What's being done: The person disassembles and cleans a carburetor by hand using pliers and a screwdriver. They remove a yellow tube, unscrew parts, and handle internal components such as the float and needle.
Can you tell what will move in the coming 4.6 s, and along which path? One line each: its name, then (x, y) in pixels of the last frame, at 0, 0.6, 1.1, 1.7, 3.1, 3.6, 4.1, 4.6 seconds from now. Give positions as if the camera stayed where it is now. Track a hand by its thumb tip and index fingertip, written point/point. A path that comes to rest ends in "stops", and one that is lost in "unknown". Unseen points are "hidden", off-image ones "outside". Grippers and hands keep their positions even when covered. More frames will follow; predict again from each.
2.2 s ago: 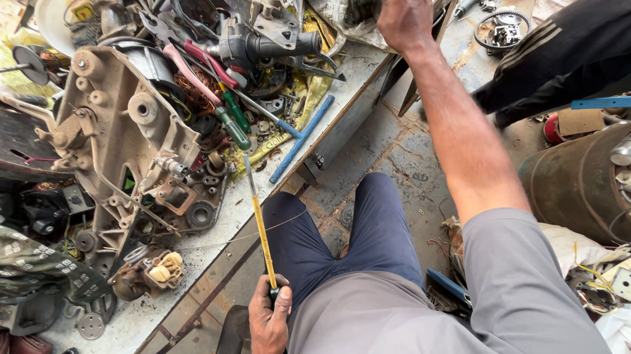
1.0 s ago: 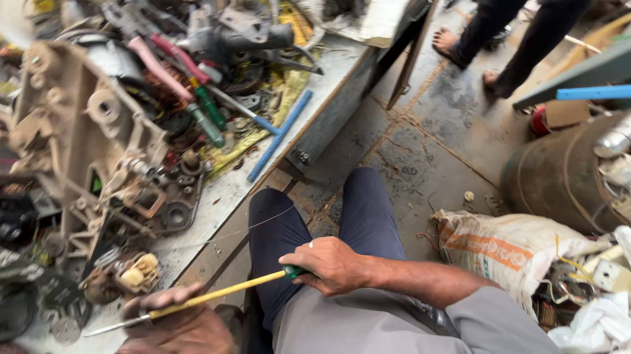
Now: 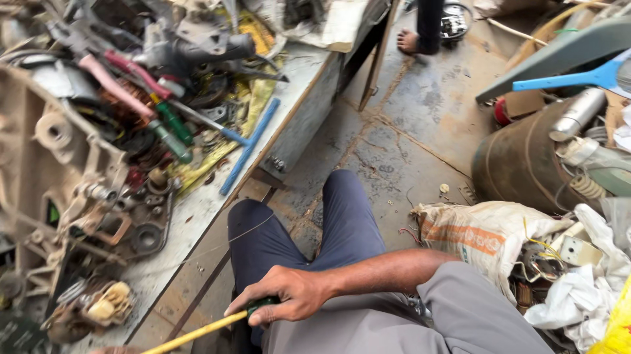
long yellow-shaft screwdriver with green handle: (202, 331) (279, 223) (258, 243) (259, 251) (267, 246) (264, 242) (269, 237) (240, 266)
carburetor with cream float: (91, 309) (91, 309) (120, 308) (114, 312) (112, 314) (115, 313) (119, 311) (129, 311)
left hand: (99, 340)/(107, 324) (114, 350)/outside (174, 285)/(71, 310) (160, 278)/(77, 313) (164, 277)/(79, 312) (167, 277)/(81, 311) (171, 276)/(85, 309) (168, 282)/(106, 309)
right hand: (254, 323)/(234, 312) (322, 233)/(310, 220) (304, 241)/(289, 229) (302, 247)/(287, 237) (312, 240)/(294, 231) (309, 238)/(292, 229) (316, 232)/(297, 222) (298, 256)/(270, 244)

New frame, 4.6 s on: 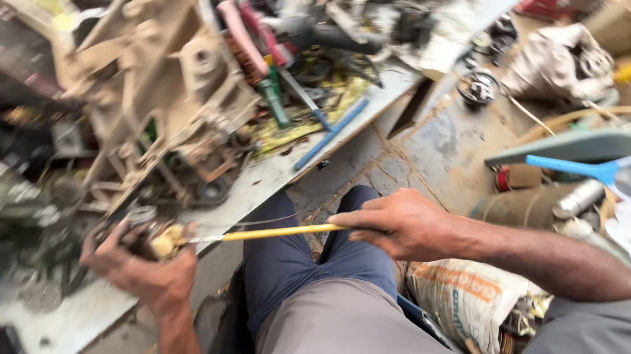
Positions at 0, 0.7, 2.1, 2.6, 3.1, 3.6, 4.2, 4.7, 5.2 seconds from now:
long yellow-shaft screwdriver with green handle: (294, 230) (283, 230) (312, 203) (310, 204) (309, 204) (309, 205) (307, 207) stops
carburetor with cream float: (153, 238) (135, 246) (142, 233) (141, 233) (140, 234) (140, 229) (148, 229) stops
left hand: (194, 224)/(128, 228) (170, 231)/(109, 243) (183, 214)/(108, 219) (182, 213)/(107, 221) (181, 213)/(104, 220) (183, 212)/(104, 216) (182, 211)/(111, 215) (183, 211)/(114, 211) (182, 213)/(110, 215)
right hand: (355, 239)/(333, 218) (359, 232)/(322, 220) (370, 205)/(352, 193) (357, 210)/(346, 195) (355, 213)/(346, 193) (357, 212)/(347, 194) (354, 205)/(340, 193) (338, 198)/(327, 187) (329, 194)/(319, 196)

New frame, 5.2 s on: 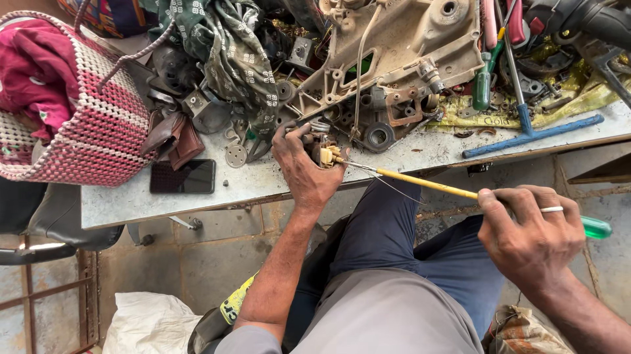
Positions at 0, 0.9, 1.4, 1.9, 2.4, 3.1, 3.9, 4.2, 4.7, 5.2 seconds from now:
long yellow-shaft screwdriver with green handle: (459, 193) (463, 186) (457, 183) (451, 194) (444, 197) (445, 193) (450, 184) (448, 188) stops
right hand: (495, 195)/(484, 191) (481, 196)/(464, 178) (457, 186)/(451, 174) (462, 199)/(448, 184) (462, 206)/(444, 188) (465, 201)/(445, 184) (456, 193)/(456, 175) (458, 190)/(454, 183) (442, 187)/(444, 174) (439, 189)/(442, 177)

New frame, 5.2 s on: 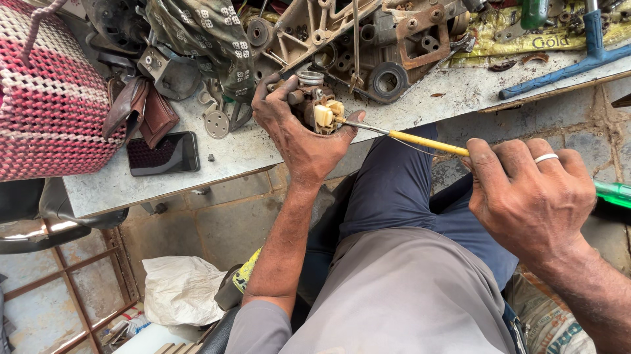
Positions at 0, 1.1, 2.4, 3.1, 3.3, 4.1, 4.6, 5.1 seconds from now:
long yellow-shaft screwdriver with green handle: (483, 156) (617, 182) (604, 56) (586, 48) (586, 48) (586, 48) (586, 48) (562, 49)
carburetor with cream float: (318, 108) (338, 107) (332, 113) (332, 118) (331, 119) (321, 115) (324, 117) (322, 121)
small brass jet tube: hidden hidden hidden (356, 130) (369, 127) hidden hidden hidden
left hand: (365, 116)/(294, 81) (408, 106)/(362, 68) (367, 123)/(305, 85) (356, 127)/(305, 88) (359, 125)/(304, 89) (355, 123)/(300, 90) (354, 123)/(299, 88) (357, 136)/(304, 94)
right hand: (475, 156)/(479, 141) (480, 176)/(493, 152) (489, 91)/(489, 78) (359, 139)/(360, 123) (377, 134)/(381, 122) (611, 37)/(617, 30) (469, 113)/(468, 107) (616, 75)/(621, 54)

